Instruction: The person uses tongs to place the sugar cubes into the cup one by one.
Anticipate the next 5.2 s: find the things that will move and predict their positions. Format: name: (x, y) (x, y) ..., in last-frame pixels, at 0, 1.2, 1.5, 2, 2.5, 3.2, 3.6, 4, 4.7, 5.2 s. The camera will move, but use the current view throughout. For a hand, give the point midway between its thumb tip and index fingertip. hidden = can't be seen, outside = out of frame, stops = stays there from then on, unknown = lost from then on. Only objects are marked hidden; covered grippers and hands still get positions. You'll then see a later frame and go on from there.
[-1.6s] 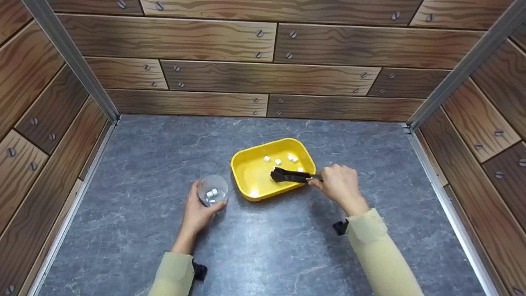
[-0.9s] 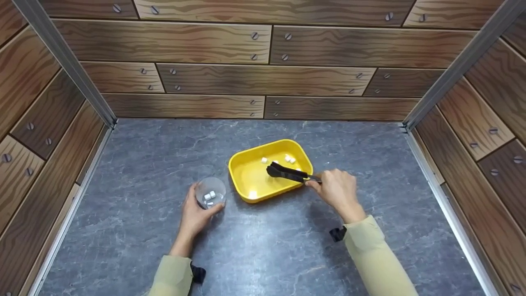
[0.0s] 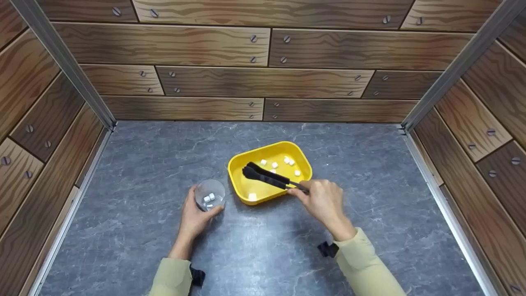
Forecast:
black tongs: (270, 178) (242, 188) (254, 181) (276, 171) (291, 167) (302, 172) (303, 172) (305, 172) (302, 174) (301, 176)
right hand: (300, 190) (274, 205) (285, 200) (304, 189) (317, 182) (328, 188) (328, 190) (329, 187) (323, 182) (322, 184)

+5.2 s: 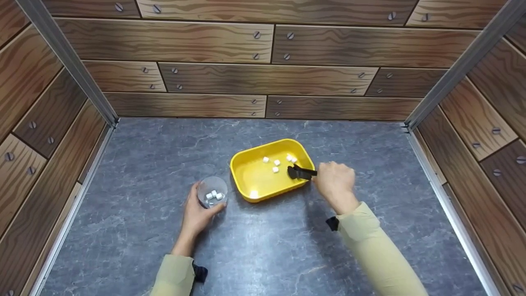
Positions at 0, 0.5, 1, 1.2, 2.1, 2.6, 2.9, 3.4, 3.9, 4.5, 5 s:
black tongs: (303, 173) (303, 173) (302, 169) (301, 171) (278, 169) (246, 183) (239, 186) (252, 180) (281, 170) (297, 168) (296, 171)
right hand: (325, 182) (327, 184) (327, 187) (325, 188) (306, 187) (281, 200) (274, 201) (283, 195) (310, 188) (324, 186) (323, 187)

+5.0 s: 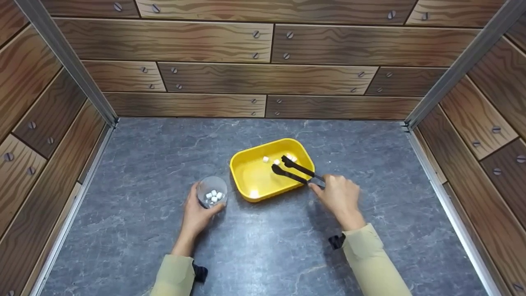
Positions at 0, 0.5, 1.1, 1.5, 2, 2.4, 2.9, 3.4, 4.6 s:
black tongs: (296, 170) (293, 172) (290, 173) (290, 173) (289, 174) (288, 174) (286, 171) (277, 172) (244, 185)
right hand: (323, 186) (320, 188) (317, 188) (316, 189) (315, 187) (314, 189) (312, 187) (305, 184) (279, 202)

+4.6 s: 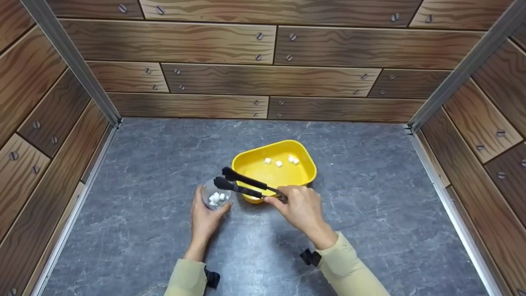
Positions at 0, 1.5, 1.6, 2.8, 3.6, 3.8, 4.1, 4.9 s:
black tongs: (246, 186) (295, 171) (295, 171) (293, 170) stops
right hand: (280, 203) (320, 187) (321, 188) (317, 187) stops

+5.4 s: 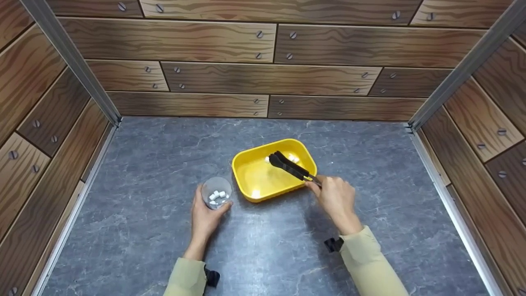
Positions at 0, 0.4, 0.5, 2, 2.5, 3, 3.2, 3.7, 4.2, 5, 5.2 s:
black tongs: (293, 168) (279, 169) (271, 172) (274, 171) (284, 166) (290, 166) (290, 167) (288, 169) (286, 168) stops
right hand: (316, 187) (306, 189) (300, 192) (302, 193) (310, 188) (315, 180) (315, 182) (312, 184) (309, 183) stops

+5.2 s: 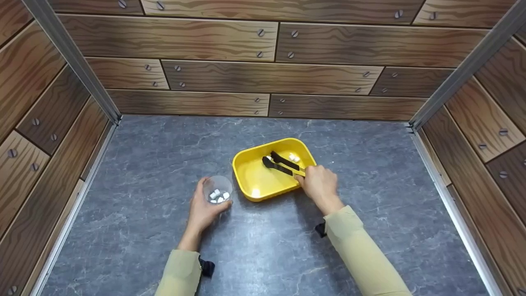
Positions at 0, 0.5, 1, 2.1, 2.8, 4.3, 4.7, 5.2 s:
black tongs: (285, 165) (284, 165) (283, 165) (283, 164) (274, 170) (283, 172) (296, 171) (303, 166)
right hand: (308, 182) (308, 180) (307, 180) (307, 182) (300, 190) (308, 191) (320, 187) (326, 185)

